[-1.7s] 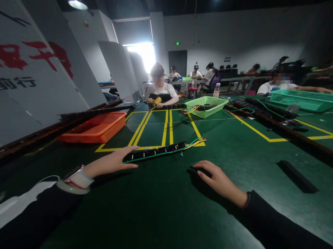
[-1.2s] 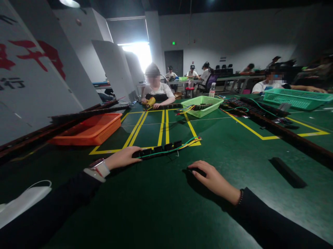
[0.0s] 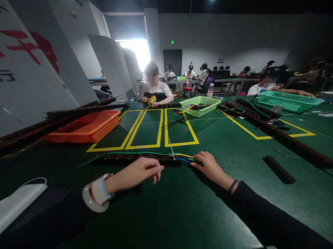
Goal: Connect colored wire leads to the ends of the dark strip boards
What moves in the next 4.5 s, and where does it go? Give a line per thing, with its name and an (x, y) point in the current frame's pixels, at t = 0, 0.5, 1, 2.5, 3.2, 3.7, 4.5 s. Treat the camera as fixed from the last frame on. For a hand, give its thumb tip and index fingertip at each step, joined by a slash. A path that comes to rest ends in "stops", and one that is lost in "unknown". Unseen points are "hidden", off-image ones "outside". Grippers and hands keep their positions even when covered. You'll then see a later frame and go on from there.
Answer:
dark strip board with colored wire leads: (142, 159) (126, 162) stops
left hand: (164, 168)/(160, 178) (208, 194)/(207, 207) (197, 180)/(201, 193) (186, 168)/(194, 171) (179, 163)/(183, 165) stops
right hand: (192, 164)/(192, 160) (179, 167)/(179, 163) (180, 165)/(179, 165) (184, 167)/(180, 165) (181, 174)/(177, 170) (184, 182)/(185, 176) (190, 167)/(185, 166)

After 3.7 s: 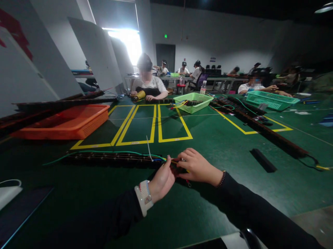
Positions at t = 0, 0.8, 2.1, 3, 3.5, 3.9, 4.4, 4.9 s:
left hand: (172, 155)/(179, 158) (172, 156)/(179, 159) (176, 159)/(181, 159) (176, 159)/(183, 160) (176, 158)/(182, 160) (173, 156)/(180, 164) (172, 156)/(182, 159) (183, 161)/(186, 172)
right hand: (179, 176)/(179, 170) (184, 161)/(180, 161) (183, 155)/(182, 156) (183, 170)/(181, 161) (186, 160)/(181, 159) (184, 160)/(181, 159) (182, 171)/(175, 163) (184, 162)/(181, 164)

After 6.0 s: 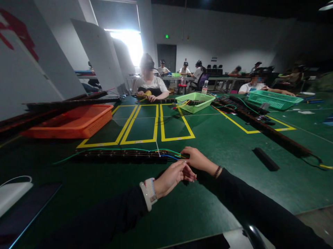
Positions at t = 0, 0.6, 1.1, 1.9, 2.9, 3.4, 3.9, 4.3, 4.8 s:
left hand: (187, 162)/(191, 170) (179, 155)/(185, 159) (177, 155)/(178, 160) (177, 154)/(186, 152) (175, 153)/(183, 154) (176, 154)/(184, 155) (175, 152)/(182, 157) stops
right hand: (182, 159)/(180, 157) (182, 158)/(180, 158) (179, 168)/(178, 165) (181, 167)/(177, 161) (186, 163)/(178, 157) (184, 172)/(177, 171) (190, 153)/(188, 153) (189, 150)/(184, 149) (185, 167)/(183, 159)

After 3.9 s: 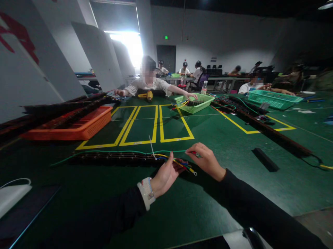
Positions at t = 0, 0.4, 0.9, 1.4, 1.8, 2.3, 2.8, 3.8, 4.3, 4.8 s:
right hand: (188, 154)/(187, 154) (188, 151)/(183, 150) (183, 169)/(181, 160) (186, 158)/(179, 155) (187, 152)/(181, 148) (185, 160)/(178, 160) (186, 158)/(181, 157) (189, 151)/(184, 150) (186, 153)/(182, 149) (185, 173)/(182, 163)

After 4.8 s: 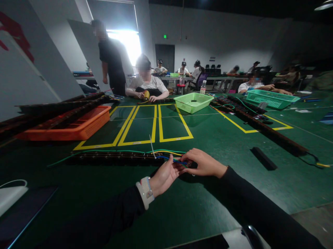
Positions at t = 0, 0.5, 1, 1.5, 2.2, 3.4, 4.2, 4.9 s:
left hand: (173, 155)/(182, 159) (175, 156)/(184, 159) (174, 155)/(182, 161) (175, 155)/(183, 158) (180, 157)/(183, 168) (174, 154)/(183, 158) (172, 154)/(175, 155) (172, 153)/(178, 155)
right hand: (185, 172)/(181, 162) (191, 156)/(184, 154) (188, 157)/(184, 155) (185, 161)/(178, 158) (183, 158)/(180, 149) (175, 155)/(178, 157) (175, 159)/(175, 157) (181, 163)/(180, 162)

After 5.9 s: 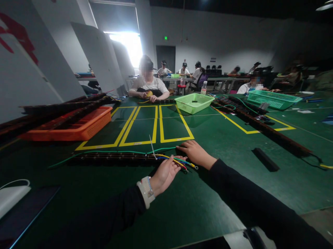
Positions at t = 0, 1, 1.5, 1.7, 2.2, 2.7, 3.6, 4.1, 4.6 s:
left hand: (175, 155)/(180, 156) (176, 156)/(181, 157) (176, 156)/(180, 157) (176, 156)/(181, 157) (175, 155)/(182, 156) (175, 155)/(182, 158) (173, 153)/(181, 159) (179, 155)/(183, 161) (183, 160)/(186, 180)
right hand: (183, 153)/(176, 148) (184, 156)/(176, 153) (183, 157)/(179, 156) (184, 166)/(184, 159) (190, 161)/(182, 158) (191, 157)/(183, 155) (185, 158)/(179, 152) (182, 161)/(178, 161) (182, 164)/(179, 166)

